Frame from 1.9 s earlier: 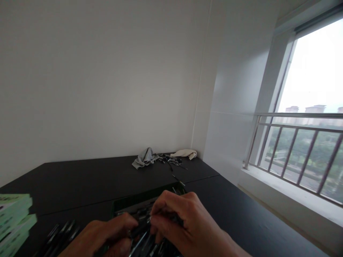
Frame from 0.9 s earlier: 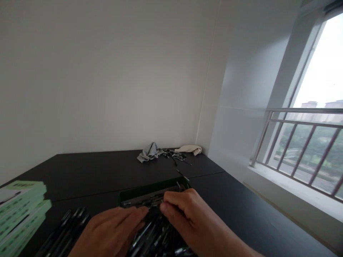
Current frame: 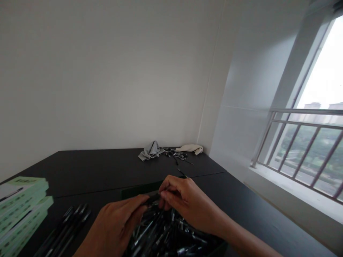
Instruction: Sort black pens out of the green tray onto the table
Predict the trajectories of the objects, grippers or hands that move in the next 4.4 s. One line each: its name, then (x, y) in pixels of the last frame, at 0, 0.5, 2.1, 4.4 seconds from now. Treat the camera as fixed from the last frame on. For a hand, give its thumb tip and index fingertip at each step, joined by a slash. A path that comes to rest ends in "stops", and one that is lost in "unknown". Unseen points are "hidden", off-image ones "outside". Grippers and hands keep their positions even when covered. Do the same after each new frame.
black pen with silver tip: (152, 198) (151, 197) (113, 171) (120, 171)
left hand: (146, 207)/(153, 202) (143, 208)/(151, 205) (119, 170)/(118, 170) (124, 175)/(124, 177)
right hand: (161, 191)/(162, 199) (162, 190)/(173, 203) (160, 207)/(147, 212) (130, 222)/(129, 217)

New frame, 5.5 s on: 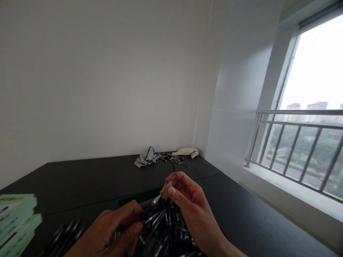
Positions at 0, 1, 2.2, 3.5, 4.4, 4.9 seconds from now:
black pen with silver tip: (144, 212) (118, 185) (126, 194) (137, 196) (64, 241) hidden
left hand: (145, 223)/(138, 242) (121, 189)/(118, 199) (125, 200)/(121, 212) (135, 201)/(133, 214) (65, 240)/(68, 232) (124, 220)/(125, 211)
right hand: (170, 186)/(168, 181) (136, 234)/(137, 235) (148, 185)/(150, 184) (151, 185)/(150, 176) (171, 232)/(167, 242) unknown

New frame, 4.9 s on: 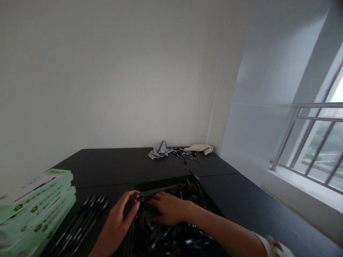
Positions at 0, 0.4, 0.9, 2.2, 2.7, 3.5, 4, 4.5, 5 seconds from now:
left hand: (137, 201)/(138, 194) (139, 207)/(141, 199) (139, 207)/(141, 202) (129, 204)/(129, 196) (130, 206)/(131, 198) (132, 208)/(135, 199) (132, 209)/(137, 201) (132, 209)/(138, 203) (131, 211)/(138, 204)

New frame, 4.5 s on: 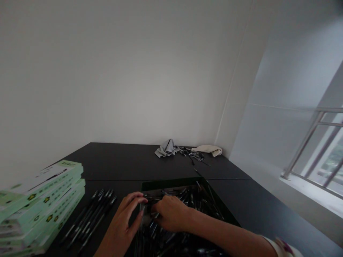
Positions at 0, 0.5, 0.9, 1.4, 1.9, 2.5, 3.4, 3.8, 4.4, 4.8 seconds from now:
right hand: (157, 220)/(154, 216) (164, 233)/(156, 227) outside/(148, 246) (157, 229)/(155, 222) outside/(154, 250) (167, 205)/(162, 193) (165, 245)/(165, 237) (170, 237)/(171, 234) (170, 199)/(172, 198) (181, 181)/(184, 182)

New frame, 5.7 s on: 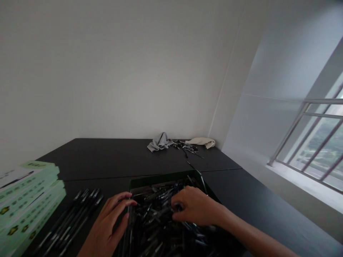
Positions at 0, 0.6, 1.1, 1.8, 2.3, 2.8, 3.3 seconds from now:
clear pen barrel with black grip: hidden (182, 199) (175, 209) (127, 218) (126, 220) (124, 221) (122, 215)
thin black pen refill: hidden hidden hidden hidden outside (172, 246) outside
left hand: (128, 212)/(135, 205) (127, 213)/(135, 204) (139, 228)/(148, 208) (128, 216)/(136, 214) unknown
right hand: (176, 218)/(177, 215) (181, 185)/(184, 195) (174, 195)/(175, 206) (206, 175)/(182, 201) (226, 248)/outside (179, 253)/outside (192, 232)/outside

